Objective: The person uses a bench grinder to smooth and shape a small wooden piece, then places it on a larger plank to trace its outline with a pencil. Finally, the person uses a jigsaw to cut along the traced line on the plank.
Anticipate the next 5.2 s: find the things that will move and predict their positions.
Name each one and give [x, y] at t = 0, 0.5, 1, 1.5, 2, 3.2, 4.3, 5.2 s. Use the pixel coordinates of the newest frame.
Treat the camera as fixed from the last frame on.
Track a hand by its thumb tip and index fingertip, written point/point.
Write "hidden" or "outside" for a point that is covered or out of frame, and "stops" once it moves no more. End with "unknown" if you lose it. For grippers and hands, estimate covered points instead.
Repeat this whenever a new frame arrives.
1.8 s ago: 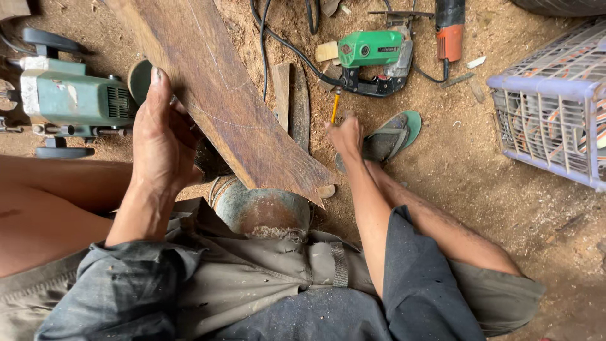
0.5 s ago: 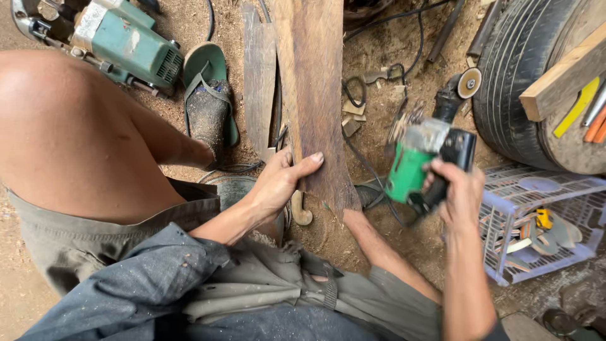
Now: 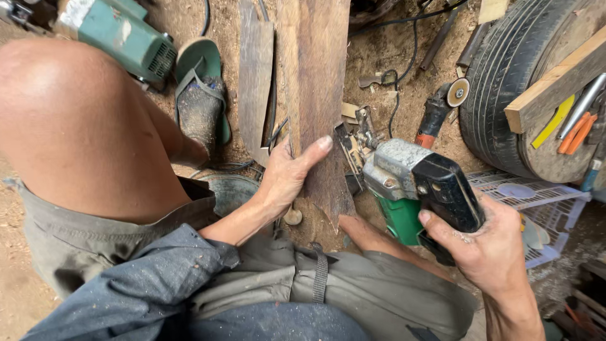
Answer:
green jigsaw with black handle: [417, 191] [393, 171] [375, 165] [367, 165] [362, 164] [350, 153] [361, 139] [361, 132]
left hand: [326, 149]/[322, 134] [328, 155]/[327, 147] [322, 150]/[321, 143] stops
right hand: [425, 220]/[431, 201] [414, 214]/[417, 195] [404, 205]/[405, 199] [400, 206]/[404, 202] [397, 202]/[399, 202] [384, 189]/[386, 191] [395, 185]/[398, 175] [416, 179]/[409, 158]

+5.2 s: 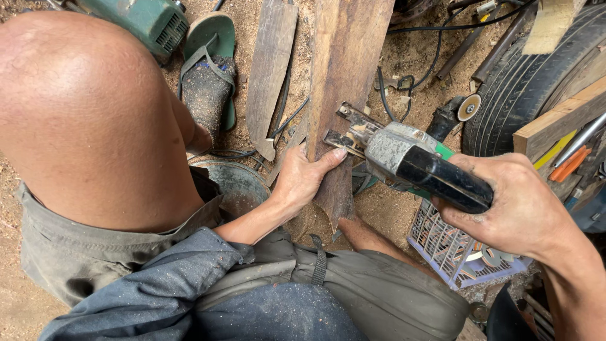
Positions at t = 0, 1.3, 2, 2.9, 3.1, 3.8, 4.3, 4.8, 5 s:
long dark wooden plank: [347, 59] [346, 58] [346, 60] [347, 59] [349, 60] [346, 57] [348, 54] [341, 49] [346, 46]
green jigsaw with black handle: [415, 166] [411, 162] [407, 165] [407, 162] [405, 162] [405, 160] [402, 170] [389, 179] [390, 179]
left hand: [343, 153]/[342, 152] [340, 155]/[340, 152] [340, 152]/[339, 150] [340, 152]/[340, 151] [340, 152]/[339, 151] [340, 152]/[338, 152] [340, 152]/[340, 151] [309, 131]/[328, 140] [313, 131]/[324, 155]
right hand: [447, 210]/[443, 187] [442, 211]/[439, 174] [434, 208]/[429, 185] [434, 207]/[433, 186] [437, 205]/[431, 180] [432, 205]/[429, 179] [419, 206]/[423, 198] [400, 210]/[402, 204] [401, 210]/[402, 202]

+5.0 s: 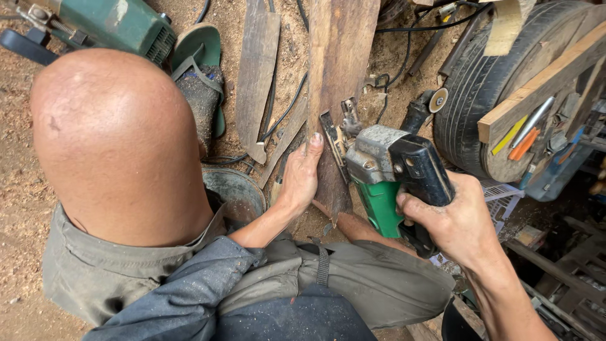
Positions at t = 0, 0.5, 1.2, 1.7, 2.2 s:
long dark wooden plank: [339, 61] [340, 55] [340, 51] [342, 50] [336, 38]
green jigsaw with black handle: [390, 177] [382, 179] [374, 180] [372, 181] [368, 180]
left hand: [315, 139]/[322, 158] [308, 131]/[316, 139] [309, 125]/[316, 143] [304, 118]/[305, 155] [303, 122]/[302, 161]
right hand: [402, 203]/[402, 196] [392, 208]/[390, 204] [384, 203]/[381, 199] [380, 198]/[380, 192] [378, 192]/[375, 189]

